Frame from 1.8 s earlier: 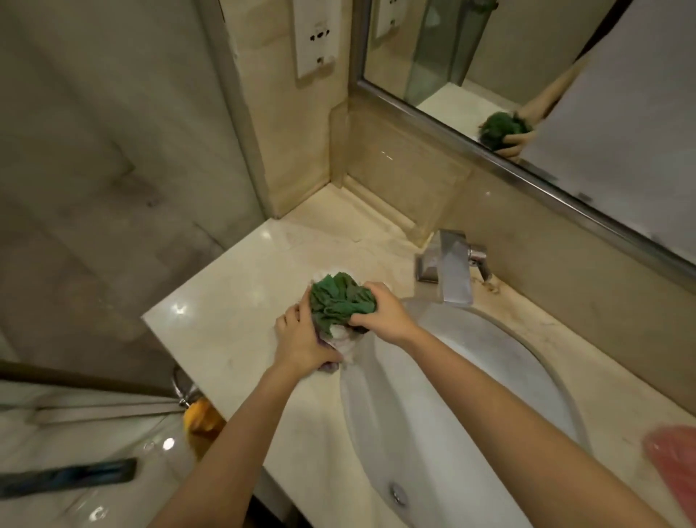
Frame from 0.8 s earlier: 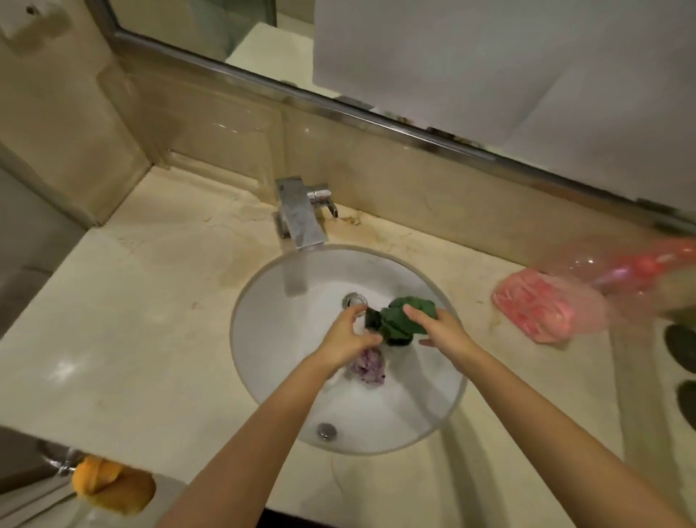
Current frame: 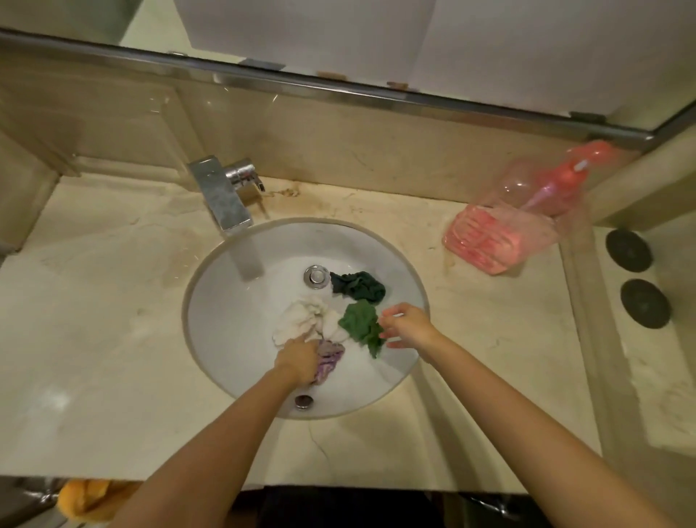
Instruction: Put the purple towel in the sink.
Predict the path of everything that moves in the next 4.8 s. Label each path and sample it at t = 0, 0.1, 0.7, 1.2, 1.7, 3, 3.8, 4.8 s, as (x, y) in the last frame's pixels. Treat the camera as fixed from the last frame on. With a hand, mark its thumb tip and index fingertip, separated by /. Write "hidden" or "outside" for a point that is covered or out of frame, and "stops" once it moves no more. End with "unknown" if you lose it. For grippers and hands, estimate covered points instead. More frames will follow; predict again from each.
purple patterned towel: (327, 360) (327, 357) (397, 335) (469, 295) (535, 289) (534, 250) (507, 275) (494, 262)
left hand: (315, 357)/(313, 343) (323, 364)/(313, 342) (403, 360)/(387, 321) (462, 314)/(466, 240) (500, 245)/(495, 244) (550, 175)/(550, 195) (536, 270)/(506, 266) (506, 199)/(507, 211)
right hand: (380, 321)/(384, 316) (383, 328)/(382, 324) (410, 321)/(414, 314) (494, 283)/(509, 285) (559, 272)/(580, 273) (564, 280)/(575, 217) (538, 245)/(536, 262) (515, 198)/(514, 197)

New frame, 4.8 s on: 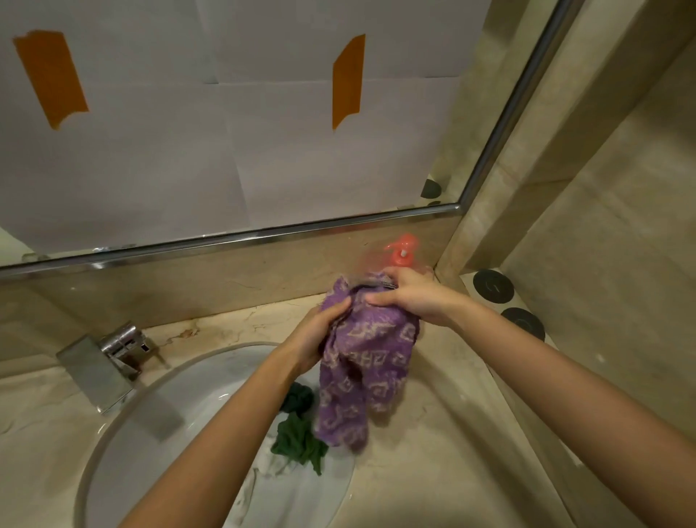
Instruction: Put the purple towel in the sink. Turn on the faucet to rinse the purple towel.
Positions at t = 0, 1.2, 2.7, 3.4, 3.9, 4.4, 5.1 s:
purple patterned towel: (364, 354) (368, 299) (344, 307) (187, 434) (164, 455) (165, 455) (167, 462)
chrome faucet handle: (138, 343) (138, 343) (138, 343) (138, 343) (142, 340) (127, 326) (137, 323)
left hand: (354, 297)/(366, 302) (380, 275)/(385, 268) (345, 291)/(355, 279) (157, 394)/(188, 388) (130, 417)/(160, 411) (110, 424)/(157, 407) (101, 426)/(144, 410)
right hand: (360, 295)/(364, 290) (395, 222)/(400, 252) (402, 218)/(403, 213) (220, 328)/(207, 321) (149, 354)/(147, 334) (129, 319)/(124, 317) (132, 307)/(135, 303)

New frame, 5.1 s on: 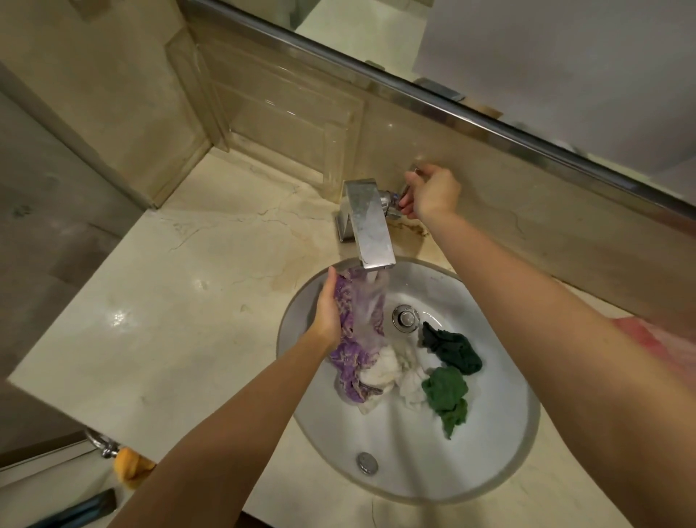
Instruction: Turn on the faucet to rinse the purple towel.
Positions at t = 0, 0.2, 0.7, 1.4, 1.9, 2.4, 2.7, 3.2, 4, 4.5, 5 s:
purple patterned towel: (357, 332) (356, 331) (355, 326) (351, 307) (351, 312) (350, 309) (351, 307) (361, 303) (349, 311) (359, 304) (362, 306)
bright green cloth: (446, 395) (446, 395) (446, 395) (446, 395) (446, 395) (439, 353) (410, 324) (395, 321) (402, 342) stops
dark green cloth: (452, 348) (452, 348) (452, 348) (452, 348) (452, 348) (455, 320) (445, 299) (441, 304) stops
white cloth: (393, 376) (393, 376) (393, 376) (411, 303) (413, 307) (404, 305) stops
left hand: (333, 266)/(355, 273) (333, 267)/(357, 273) (331, 265)/(358, 276) (337, 267)/(362, 284) (330, 282)/(367, 295) (329, 271)/(366, 288) (331, 269)/(369, 285) (338, 269)/(375, 275) (337, 269)/(367, 285) (346, 262)/(358, 271) (340, 273)/(356, 279)
right hand: (411, 175)/(409, 172) (412, 174)/(414, 168) (434, 312)/(430, 321) (422, 310)/(431, 300) (395, 336)/(394, 322) (444, 345)/(467, 341) (405, 339)/(427, 296) (390, 332)/(394, 292) (369, 276)/(356, 286) (379, 261)/(370, 257) (386, 267)/(376, 266)

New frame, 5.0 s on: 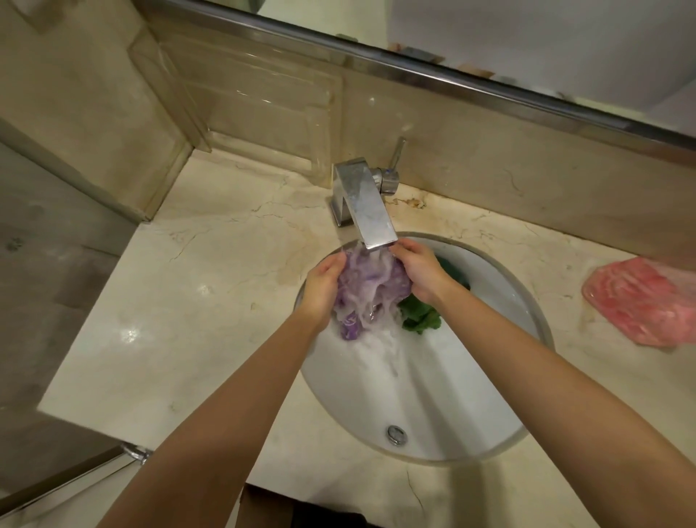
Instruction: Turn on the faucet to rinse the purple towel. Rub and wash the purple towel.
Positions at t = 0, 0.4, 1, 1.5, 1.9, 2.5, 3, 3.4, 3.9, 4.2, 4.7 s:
purple patterned towel: (370, 287) (369, 290) (367, 295) (357, 291) (364, 284) (376, 275) (373, 285) (370, 284) (366, 291) (358, 304) (354, 319)
chrome faucet handle: (396, 157) (396, 157) (396, 157) (396, 157) (396, 157) (396, 157) (396, 157) (396, 157) (396, 157) (398, 161) (400, 186)

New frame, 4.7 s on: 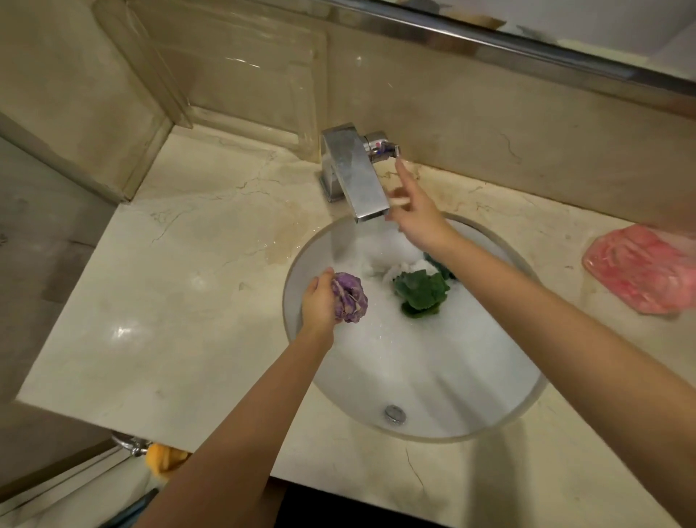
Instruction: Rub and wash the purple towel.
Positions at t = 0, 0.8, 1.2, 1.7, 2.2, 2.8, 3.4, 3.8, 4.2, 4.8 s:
purple patterned towel: (348, 297) (417, 313) (403, 315) (414, 310) (415, 312) (415, 339) (403, 326) (399, 331) (383, 335) (377, 345)
left hand: (330, 270)/(343, 280) (407, 287)/(404, 294) (402, 279)/(414, 291) (414, 303)/(405, 276) (401, 286)/(405, 288) (438, 322)/(427, 305) (400, 284)/(367, 251) (389, 283)/(388, 279) (353, 281)/(356, 285) (368, 310)/(319, 271)
right hand: (386, 200)/(394, 164) (420, 293)/(421, 302) (419, 288)/(404, 302) (422, 304)/(427, 306) (421, 311)/(437, 290) (437, 314)/(453, 307) (455, 296)/(437, 285) (449, 303)/(432, 302) (429, 311)/(413, 313) (415, 316)/(404, 320)

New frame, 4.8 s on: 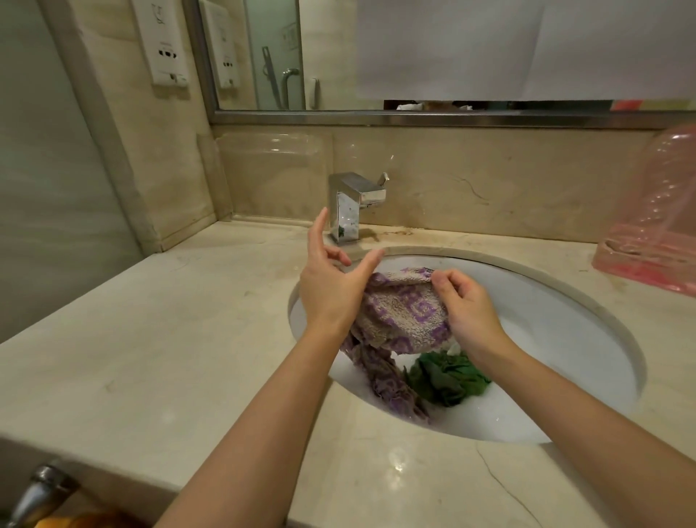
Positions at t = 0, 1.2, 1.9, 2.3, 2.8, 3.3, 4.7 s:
purple patterned towel: (397, 321) (399, 323) (398, 320) (399, 322) (409, 337) (427, 324) (439, 325)
left hand: (378, 244)/(328, 207) (355, 241)/(350, 247) (352, 238)/(347, 242) (353, 237)/(348, 243) (405, 299)/(392, 316) (418, 255)/(422, 283) (436, 266)/(452, 291)
right hand: (431, 269)/(421, 288) (434, 268)/(438, 257) (435, 261)/(436, 255) (434, 260)/(437, 254) (425, 286)/(425, 275) (448, 252)/(454, 292) (448, 262)/(455, 291)

